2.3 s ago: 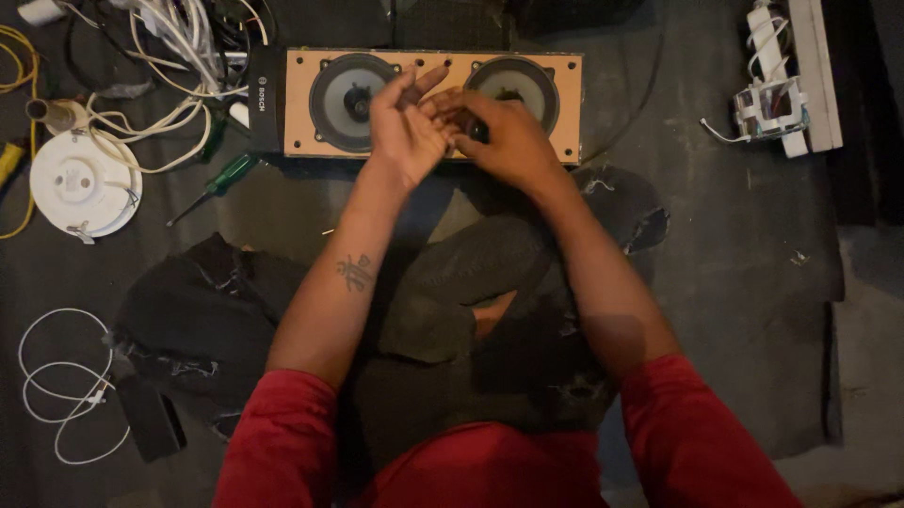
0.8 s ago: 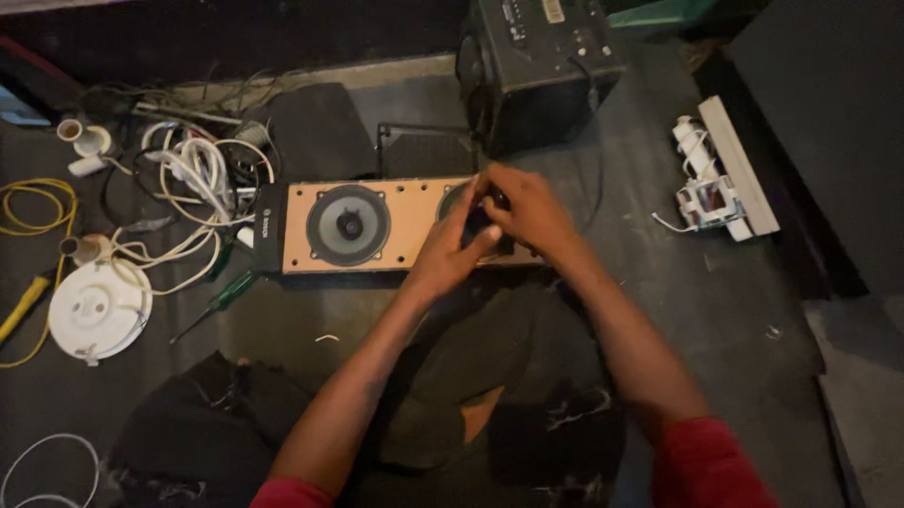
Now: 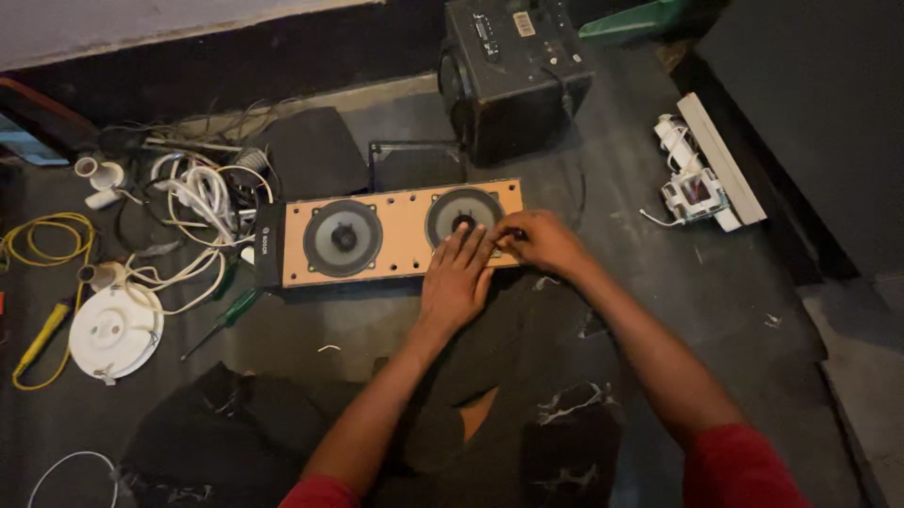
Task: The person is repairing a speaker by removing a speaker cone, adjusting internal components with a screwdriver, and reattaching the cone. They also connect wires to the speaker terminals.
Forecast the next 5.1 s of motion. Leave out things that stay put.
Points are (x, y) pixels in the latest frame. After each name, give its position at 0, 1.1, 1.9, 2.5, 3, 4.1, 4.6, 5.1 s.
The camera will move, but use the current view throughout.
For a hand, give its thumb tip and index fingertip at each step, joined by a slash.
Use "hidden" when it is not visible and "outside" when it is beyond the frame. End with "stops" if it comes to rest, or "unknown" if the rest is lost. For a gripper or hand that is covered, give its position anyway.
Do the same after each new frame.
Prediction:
screwdriver with dark green handle: (516, 234) (509, 235) hidden hidden hidden (511, 200) stops
left hand: (488, 272)/(489, 232) (468, 276)/(477, 234) (469, 275)/(480, 235) (469, 273)/(481, 234) (470, 276)/(483, 234) (497, 248)/(497, 238) stops
right hand: (498, 244)/(493, 233) (498, 244)/(494, 232) (498, 248)/(493, 237) (498, 245)/(496, 235) (497, 243)/(498, 228) (502, 193)/(506, 152) (495, 195)/(491, 163) (494, 192)/(484, 181)

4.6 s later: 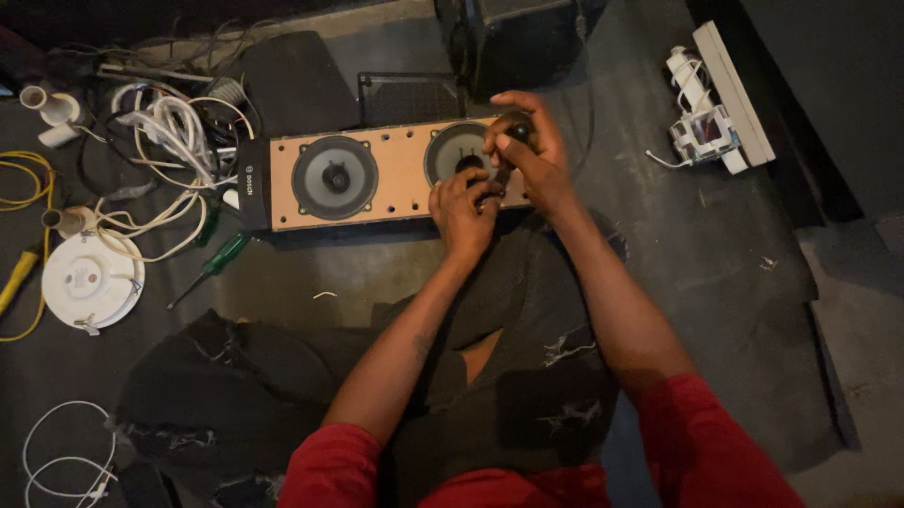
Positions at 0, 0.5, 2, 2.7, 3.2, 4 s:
screwdriver with dark green handle: (511, 147) (512, 148) (526, 135) (517, 142) (511, 140) (506, 143)
right hand: (500, 138)/(495, 102) (499, 135)/(488, 122) (515, 124)/(509, 117) (501, 131)/(496, 123) (493, 130)/(484, 112) (482, 155)/(487, 114)

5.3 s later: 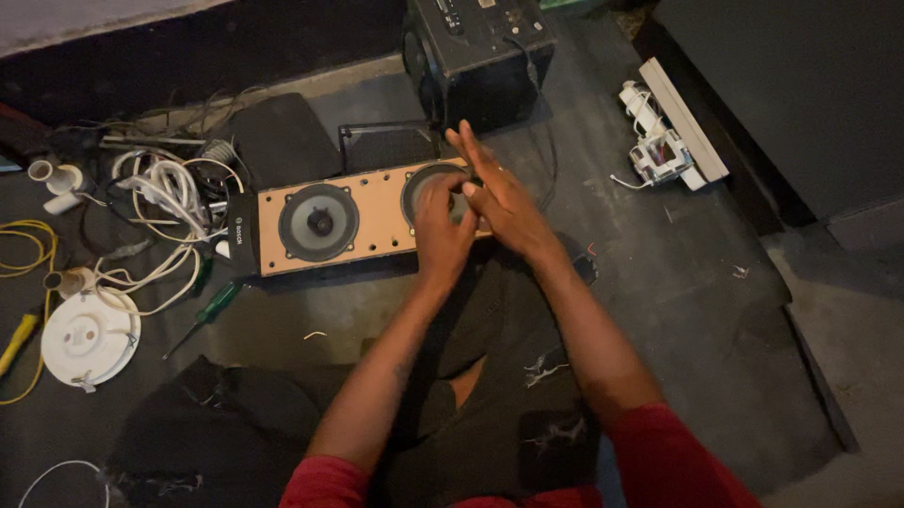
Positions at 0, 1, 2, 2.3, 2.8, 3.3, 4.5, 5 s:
screwdriver with dark green handle: hidden (490, 175) (474, 187) (472, 182) (467, 185) (469, 194) (475, 183) (477, 183)
left hand: (471, 200)/(461, 177) (476, 202)/(477, 186) (478, 200)/(481, 192) (477, 210)/(472, 194) (473, 210)/(465, 188) (479, 212)/(483, 203) (475, 193)/(484, 189) (481, 199)/(485, 190)
right hand: (468, 190)/(470, 122) (463, 189)/(487, 163) (468, 190)/(459, 164) (458, 191)/(477, 163) (456, 197)/(461, 169) (460, 200)/(447, 168) (467, 191)/(466, 158) (469, 194)/(458, 158)

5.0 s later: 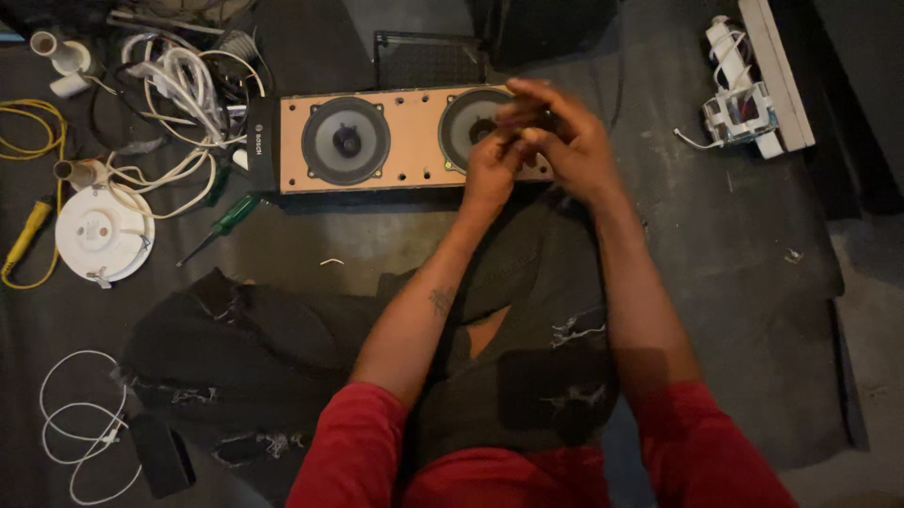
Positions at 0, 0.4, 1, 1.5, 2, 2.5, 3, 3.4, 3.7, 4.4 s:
screwdriver with dark green handle: (537, 123) (545, 117) (535, 115) (534, 122) (531, 119) (530, 114) (531, 115) (528, 105) (530, 116) (525, 111)
right hand: (526, 136)/(520, 89) (526, 126)/(531, 88) (523, 123)/(531, 99) (525, 128)/(518, 77) (520, 128)/(520, 80) (516, 122)/(526, 92) (538, 118)/(533, 92) (521, 117)/(534, 85) (526, 121)/(517, 97) (521, 125)/(526, 77)

